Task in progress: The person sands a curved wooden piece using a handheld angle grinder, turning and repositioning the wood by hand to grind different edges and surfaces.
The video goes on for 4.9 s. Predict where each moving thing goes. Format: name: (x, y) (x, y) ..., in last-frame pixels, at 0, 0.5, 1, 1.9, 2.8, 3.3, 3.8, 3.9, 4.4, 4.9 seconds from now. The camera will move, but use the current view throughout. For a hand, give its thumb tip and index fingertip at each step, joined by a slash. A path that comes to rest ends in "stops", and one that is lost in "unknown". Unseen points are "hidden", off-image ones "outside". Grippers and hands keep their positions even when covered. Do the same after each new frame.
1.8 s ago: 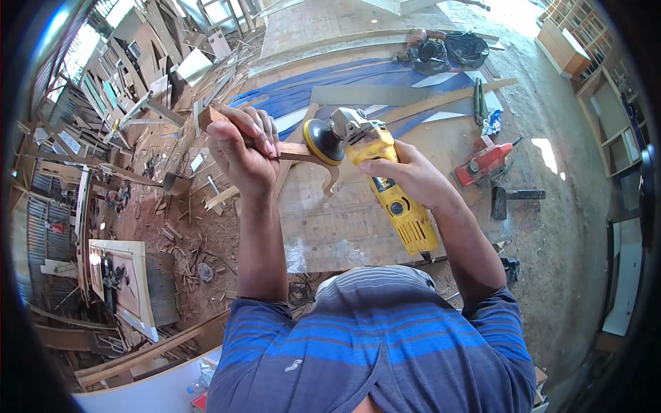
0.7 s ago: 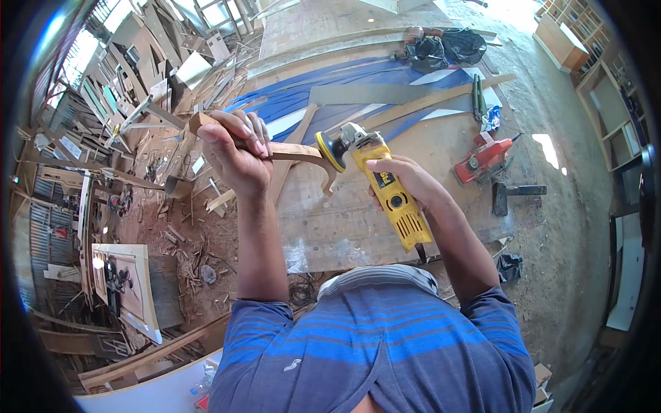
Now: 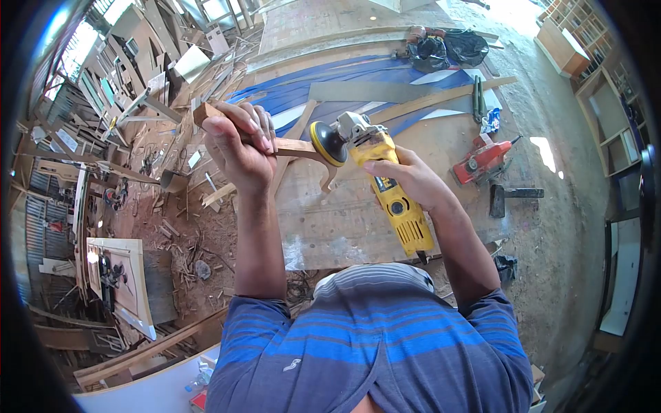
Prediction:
yellow angle grinder: (385, 183) (384, 184) (386, 185) (406, 184) (366, 179) (370, 177) (369, 174) (368, 175) (363, 173) (356, 169)
curved wooden piece: (288, 147) (295, 145) (293, 148) (267, 134) (273, 143) (265, 141) (257, 133) (254, 134) (254, 134) (261, 139)
left hand: (197, 128)/(248, 129) (208, 123)/(258, 123) (200, 127)/(253, 127) (169, 113)/(201, 123) (196, 114)/(245, 113) (212, 105)/(258, 111) (212, 99)/(245, 47) (210, 101)/(239, 46) (215, 100)/(228, 43) (215, 102)/(229, 46)
right hand: (367, 165)/(368, 162) (366, 168)/(360, 157) (372, 169)/(370, 168) (401, 166)/(397, 171) (348, 166)/(347, 154) (352, 164)/(350, 153) (348, 160)/(350, 150) (350, 161)/(352, 151) (346, 156)/(341, 148) (338, 150)/(333, 143)

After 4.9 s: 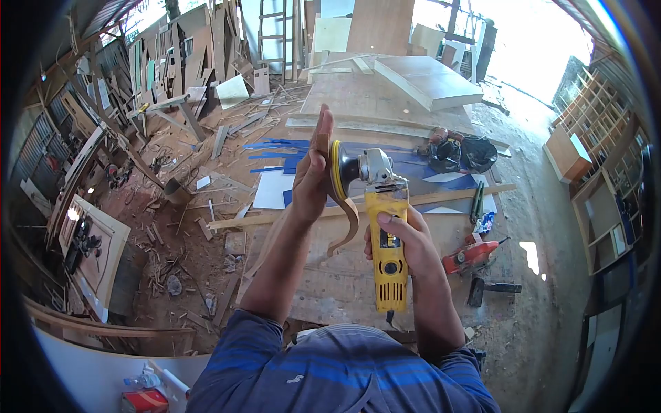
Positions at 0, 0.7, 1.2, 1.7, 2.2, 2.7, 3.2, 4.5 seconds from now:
yellow angle grinder: (388, 231) (388, 237) (391, 244) (391, 239) (392, 244) (392, 236) (394, 229) (388, 251)
curved wooden piece: (333, 191) (328, 186) (334, 189) (332, 185) (336, 189) (336, 185) (336, 190) (348, 184)
left hand: (315, 153)/(330, 115) (306, 153)/(323, 115) (313, 159)/(328, 123) (314, 158)/(330, 117) (316, 159)/(334, 118) (320, 157)/(338, 115) (317, 155)/(338, 120) (320, 155)/(351, 144)
right hand: (382, 216)/(375, 211) (381, 223)/(376, 216) (384, 230)/(382, 223) (384, 226)/(378, 216) (385, 230)/(382, 221) (384, 221)/(379, 213) (386, 215)/(379, 207) (381, 238)/(379, 231)

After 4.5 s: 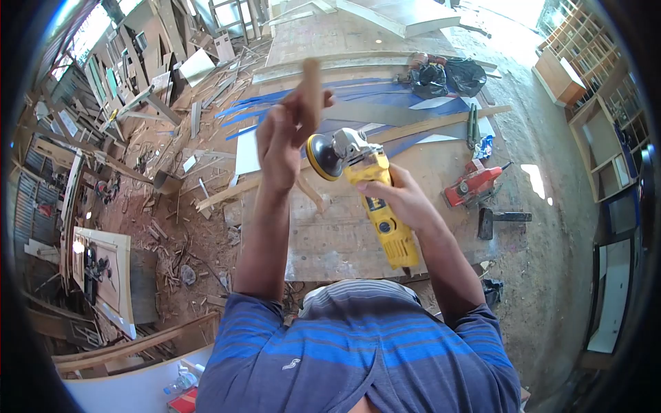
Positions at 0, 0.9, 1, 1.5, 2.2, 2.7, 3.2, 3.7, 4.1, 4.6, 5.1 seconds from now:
yellow angle grinder: (376, 198) (408, 192) (405, 189) (372, 193) (379, 196) (375, 195) (378, 195) (383, 196) (382, 195) (387, 193) (380, 200)
curved wooden piece: (306, 129) (285, 147) (288, 148) (286, 155) (296, 160) (290, 157) (293, 154) (298, 157) (302, 156) (299, 148) (295, 150)
left hand: (260, 104)/(301, 81) (217, 99)/(232, 98) (218, 91)/(235, 93) (222, 90)/(257, 102) (222, 92)/(251, 107) (227, 90)/(256, 104) (236, 89)/(263, 104) (229, 91)/(259, 104) (240, 91)/(271, 104) (243, 90)/(287, 69) (239, 93)/(288, 81)
right hand: (364, 185)/(362, 175) (400, 177)/(395, 173) (397, 175)/(392, 170) (351, 178)/(346, 167) (365, 181)/(361, 171) (356, 181)/(351, 172) (359, 182)/(354, 171) (368, 179)/(367, 175) (364, 181)/(359, 171) (373, 178)/(358, 171) (363, 187)/(354, 177)

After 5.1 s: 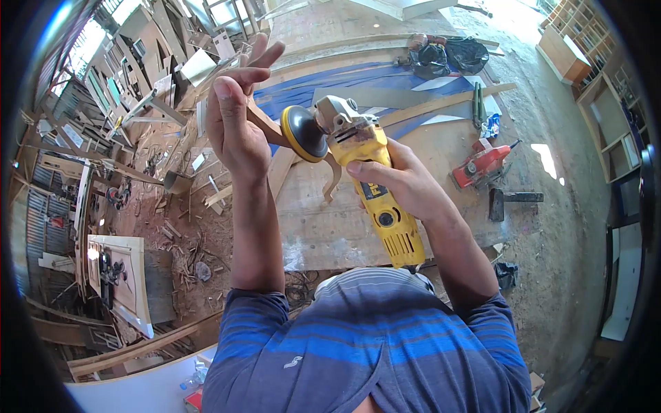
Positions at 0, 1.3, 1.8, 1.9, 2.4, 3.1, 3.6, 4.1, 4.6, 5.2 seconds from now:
yellow angle grinder: (373, 181) (388, 182) (392, 174) (387, 172) (383, 181) (375, 172) (387, 177) (382, 177) (391, 185) (423, 188)
curved wooden piece: (275, 134) (291, 136) (294, 138) (293, 136) (286, 139) (282, 138) (292, 139) (289, 139) (290, 129) (253, 110)
left hand: (214, 85)/(263, 67) (216, 78)/(261, 78) (220, 78)/(267, 87) (222, 79)/(270, 87) (206, 83)/(251, 90) (215, 76)/(254, 93) (215, 78)/(258, 92) (210, 78)/(250, 92) (219, 71)/(248, 63) (221, 102)/(221, 95)
right hand: (353, 168)/(345, 159) (371, 166)/(372, 162) (377, 157)/(373, 152) (370, 158)/(363, 148) (365, 166)/(363, 159) (352, 154)/(350, 147) (372, 161)/(368, 156) (363, 158)/(365, 156) (379, 167)/(377, 180) (421, 171)/(417, 177)

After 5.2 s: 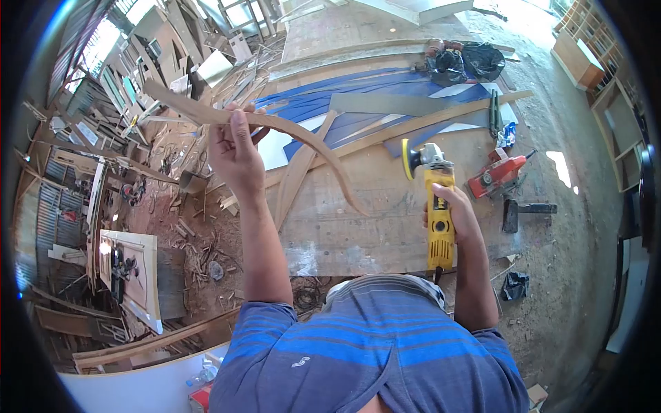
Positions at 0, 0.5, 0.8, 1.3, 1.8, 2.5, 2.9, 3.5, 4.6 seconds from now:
yellow angle grinder: (439, 201) (447, 201) (445, 200) (418, 191) (385, 182) (383, 188) (391, 190) (400, 197) (450, 211)
curved wooden piece: (271, 122) (269, 130) (277, 132) (292, 138) (280, 160) (288, 154) (296, 154) (304, 153) (305, 135)
left hand: (238, 113)/(238, 105) (212, 123)/(218, 109) (227, 126)/(233, 110) (278, 133)/(279, 122) (186, 136)/(236, 138) (196, 133)/(247, 129) (200, 130)/(255, 128) (208, 127)/(264, 127) (282, 118)/(286, 121)
right hand: (437, 184)/(433, 190) (447, 184)/(441, 188) (442, 185)/(438, 189) (411, 176)/(408, 175) (367, 166)/(368, 161) (362, 174)/(365, 167) (374, 173)/(375, 172) (387, 178)/(386, 183) (451, 194)/(444, 205)

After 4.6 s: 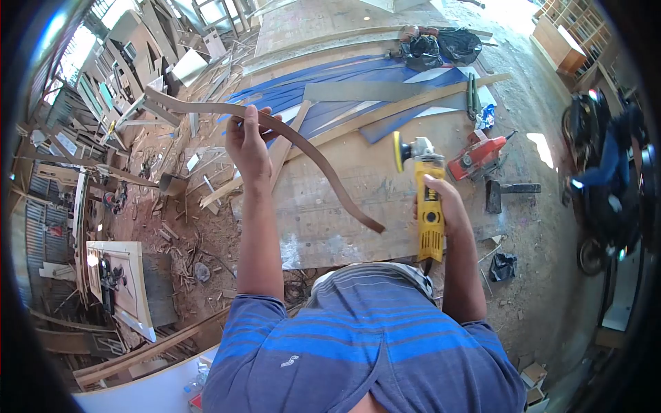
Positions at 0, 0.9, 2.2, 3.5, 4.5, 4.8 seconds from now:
yellow angle grinder: (430, 193) (431, 200) (353, 201) (354, 193) (361, 194) (360, 192)
curved wooden piece: (275, 124) (248, 138) (245, 154) (250, 140) (259, 132) (257, 130)
left hand: (251, 107)/(255, 110) (212, 122)/(227, 125) (258, 139)/(267, 149) (276, 128)/(279, 139) (297, 125)/(300, 130) (295, 123)/(298, 132)
right hand: (429, 175)/(422, 187) (430, 182)/(423, 191) (347, 185)/(346, 192) (346, 178)/(347, 183) (353, 178)/(353, 184) (352, 177)/(352, 182)

